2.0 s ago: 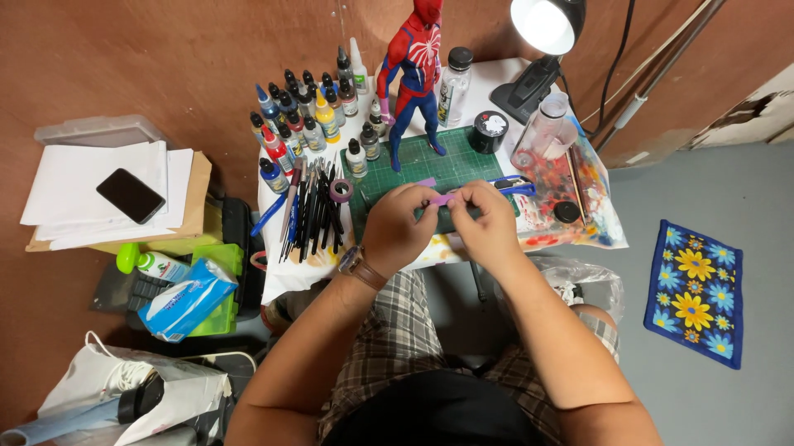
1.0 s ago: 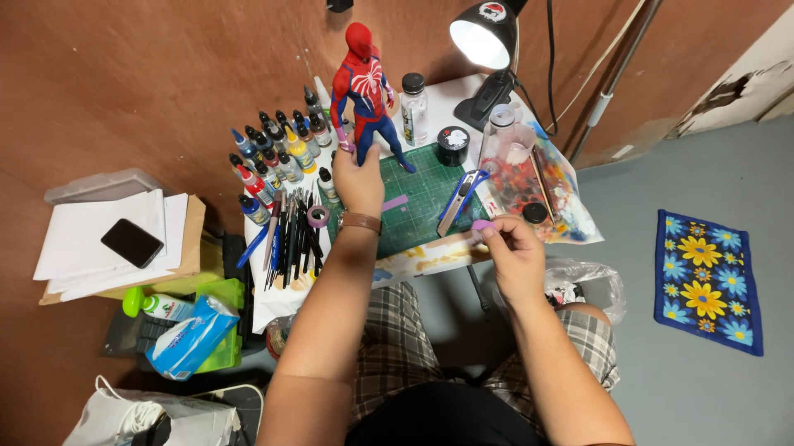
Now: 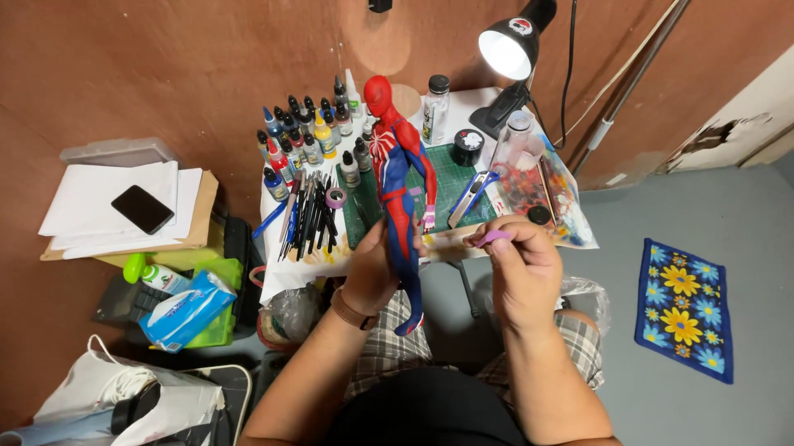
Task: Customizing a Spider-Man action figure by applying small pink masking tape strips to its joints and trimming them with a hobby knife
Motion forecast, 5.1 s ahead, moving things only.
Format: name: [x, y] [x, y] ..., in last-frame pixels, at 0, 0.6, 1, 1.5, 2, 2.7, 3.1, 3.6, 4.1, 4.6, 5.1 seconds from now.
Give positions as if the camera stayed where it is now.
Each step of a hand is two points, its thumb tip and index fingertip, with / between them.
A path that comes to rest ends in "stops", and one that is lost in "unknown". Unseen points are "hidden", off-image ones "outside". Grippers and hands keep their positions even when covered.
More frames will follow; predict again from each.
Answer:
Spider-Man action figure: [395, 196] [406, 202] [408, 204] [412, 209] [416, 209] [418, 214] [423, 218] [419, 211] [431, 213] [433, 216] [442, 218]
pink masking tape strip: [493, 237] [462, 239] [461, 239] [456, 240] [460, 238] [462, 241] [454, 242] [447, 244] [448, 246] [455, 251] [462, 254]
left hand: [396, 223]/[414, 216] [406, 235]/[420, 226] [409, 235]/[422, 227] [413, 240]/[427, 233] [413, 243]/[425, 233] [416, 245]/[428, 234] [424, 246]/[441, 241] [426, 245]/[435, 242] [440, 247]/[447, 246] [433, 252]/[444, 253] [440, 248]/[456, 247]
right hand: [496, 239]/[499, 244] [461, 239]/[468, 248] [459, 238]/[468, 248] [457, 240]/[468, 249] [458, 238]/[468, 247] [446, 240]/[461, 247] [439, 252]/[458, 247] [451, 249]/[464, 249] [451, 245]/[454, 242] [463, 249]/[457, 249] [474, 254]/[468, 252]

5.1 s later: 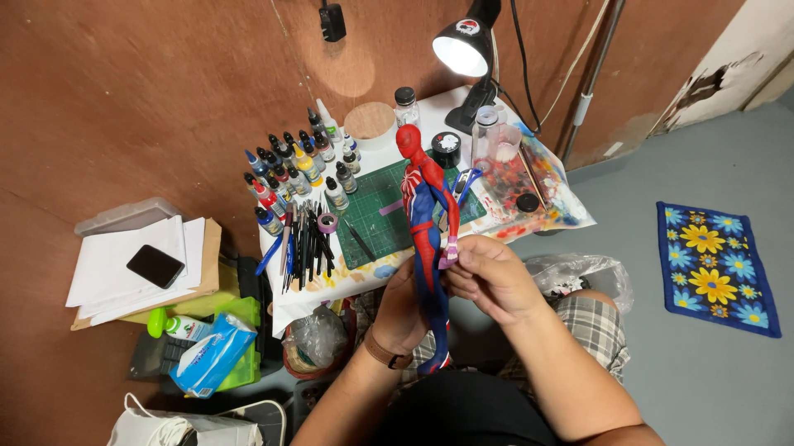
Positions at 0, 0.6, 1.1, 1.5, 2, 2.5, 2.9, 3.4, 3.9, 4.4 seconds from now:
Spider-Man action figure: [422, 228] [414, 240] [413, 245] [405, 240] [380, 234] [323, 247] [334, 249] [335, 241] [350, 228] [346, 225]
blue utility knife: [464, 186] [464, 186] [464, 186] [464, 186] [464, 186] [443, 196] [430, 210] [439, 198] [413, 208] [425, 207]
pink masking tape strip: [448, 259] [463, 243] [463, 243] [453, 242] hidden hidden hidden hidden hidden hidden
left hand: [430, 256]/[445, 252] [404, 266]/[413, 258] [406, 271]/[413, 270] [404, 266]/[408, 270] [382, 258]/[384, 262] [330, 279]/[324, 267] [340, 280]/[338, 266] [341, 271]/[342, 254] [349, 259]/[345, 236] [351, 260]/[348, 237]
right hand: [460, 257]/[453, 256] [456, 253]/[457, 243] [456, 250]/[455, 244] [448, 251]/[449, 243] [455, 240]/[455, 222] [448, 204]/[441, 199] [454, 206]/[429, 199] [470, 207]/[450, 189] [443, 225]/[433, 200] [455, 218]/[451, 203]

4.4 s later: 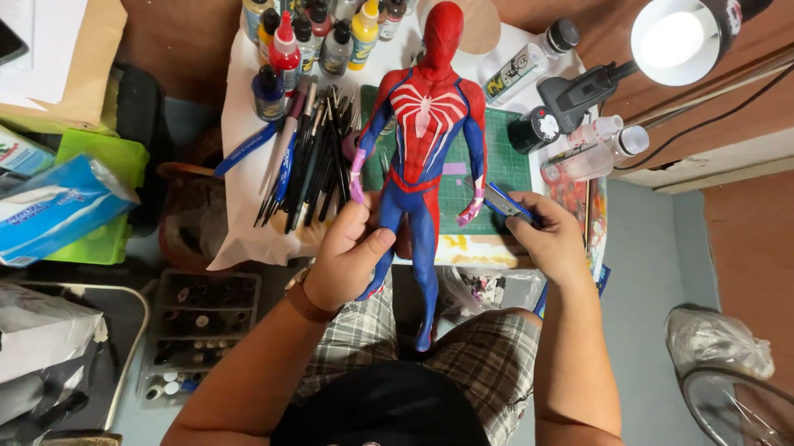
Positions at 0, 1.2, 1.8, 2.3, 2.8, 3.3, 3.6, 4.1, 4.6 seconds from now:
Spider-Man action figure: [413, 182] [414, 180] [414, 182] [415, 181] [417, 185] [419, 185] [419, 183] [425, 190] [434, 238]
blue utility knife: [510, 207] [506, 203] [501, 183] [501, 173] stops
left hand: [398, 238]/[406, 201] [395, 232]/[405, 201] [395, 233]/[406, 207] [395, 240]/[404, 204] [397, 241]/[406, 211] [396, 237]/[408, 211] [398, 237]/[407, 208] [408, 234]/[417, 214] [420, 264]/[416, 235]
right hand: [510, 222]/[514, 200] [511, 216]/[506, 193] [504, 201]/[515, 181] [466, 193]/[462, 180] [466, 191]/[461, 179] [464, 183]/[464, 184] [493, 179]/[488, 180] [526, 231]/[515, 229] [481, 300]/[549, 245]

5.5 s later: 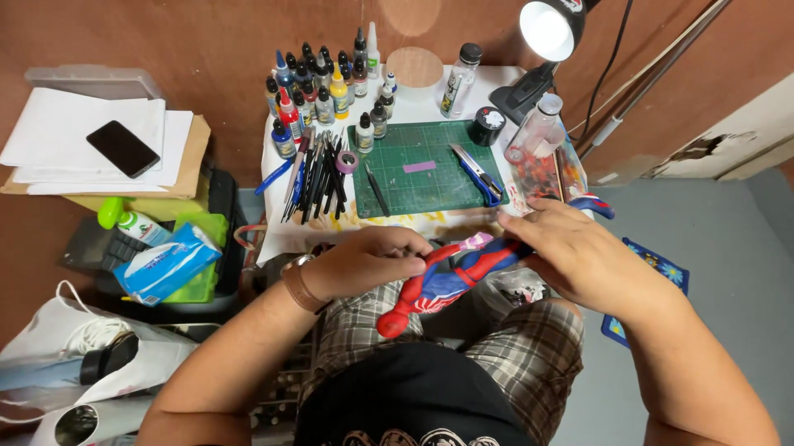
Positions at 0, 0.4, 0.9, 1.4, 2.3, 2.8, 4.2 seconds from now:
Spider-Man action figure: [465, 270] [469, 272] [470, 245] [476, 229] [471, 225] [473, 226] [480, 216]
small pink tape piece: hidden hidden hidden [484, 228] [473, 224] [472, 223] [459, 217]
left hand: [421, 265]/[431, 266] [443, 274]/[441, 280] [445, 259]/[444, 261] [462, 246]/[456, 239] [463, 246]/[459, 238] [465, 248]/[460, 242] [452, 243]/[449, 250]
right hand: [526, 252]/[502, 217] [534, 242]/[487, 219] [517, 236]/[521, 230] [492, 223]/[491, 228] [481, 219]/[481, 221] [480, 219]/[481, 221] [476, 246]/[470, 225]

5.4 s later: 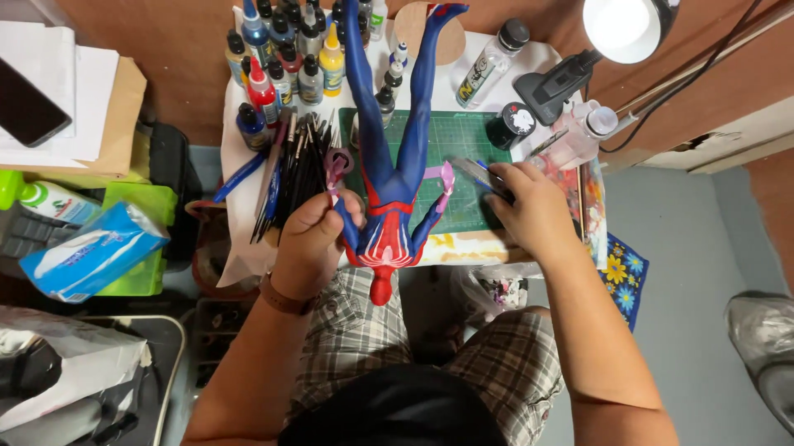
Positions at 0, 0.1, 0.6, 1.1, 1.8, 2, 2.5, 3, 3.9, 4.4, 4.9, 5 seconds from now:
Spider-Man action figure: [390, 207] [386, 212] [385, 235] [380, 227] [402, 213] [403, 212] [410, 205] [404, 206] [407, 192] [413, 206] [416, 215] [416, 214]
blue utility knife: [486, 178] [483, 174] [443, 185] [433, 179] [454, 194] [469, 188] [486, 172] [445, 182] [443, 192] [499, 192] [488, 178] [487, 177]
left hand: [336, 208]/[355, 207] [333, 210]/[351, 212] [332, 222]/[353, 225] [326, 215]/[347, 219] [352, 207]/[372, 212] [353, 209]/[369, 212] [361, 206]/[377, 208] [353, 203]/[371, 207] [359, 199]/[375, 199] [363, 205]/[381, 205] [367, 208]/[386, 210] [367, 207]/[385, 212]
right hand: [491, 201]/[490, 168] [485, 202]/[487, 167] [447, 222]/[447, 184] [441, 219]/[436, 181] [453, 222]/[464, 197] [467, 214]/[482, 191] [480, 196]/[496, 171] [451, 223]/[456, 200] [444, 227]/[452, 206] [502, 204]/[504, 190] [504, 192]/[500, 181] [504, 191]/[500, 180]

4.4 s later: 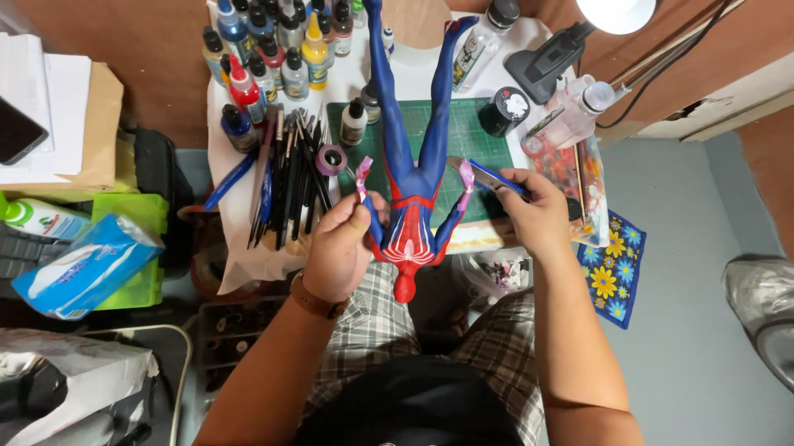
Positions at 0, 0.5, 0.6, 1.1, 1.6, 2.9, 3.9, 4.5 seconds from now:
blue utility knife: [500, 182] [490, 170] [489, 169] [489, 170] [497, 155] [484, 177] [497, 179] [497, 179]
right hand: [502, 193]/[504, 178] [504, 180]/[499, 169] [504, 179]/[499, 168] [503, 175]/[496, 167] [510, 168]/[509, 153] [501, 183]/[493, 174] [428, 168]/[435, 169] [442, 160]/[443, 161]

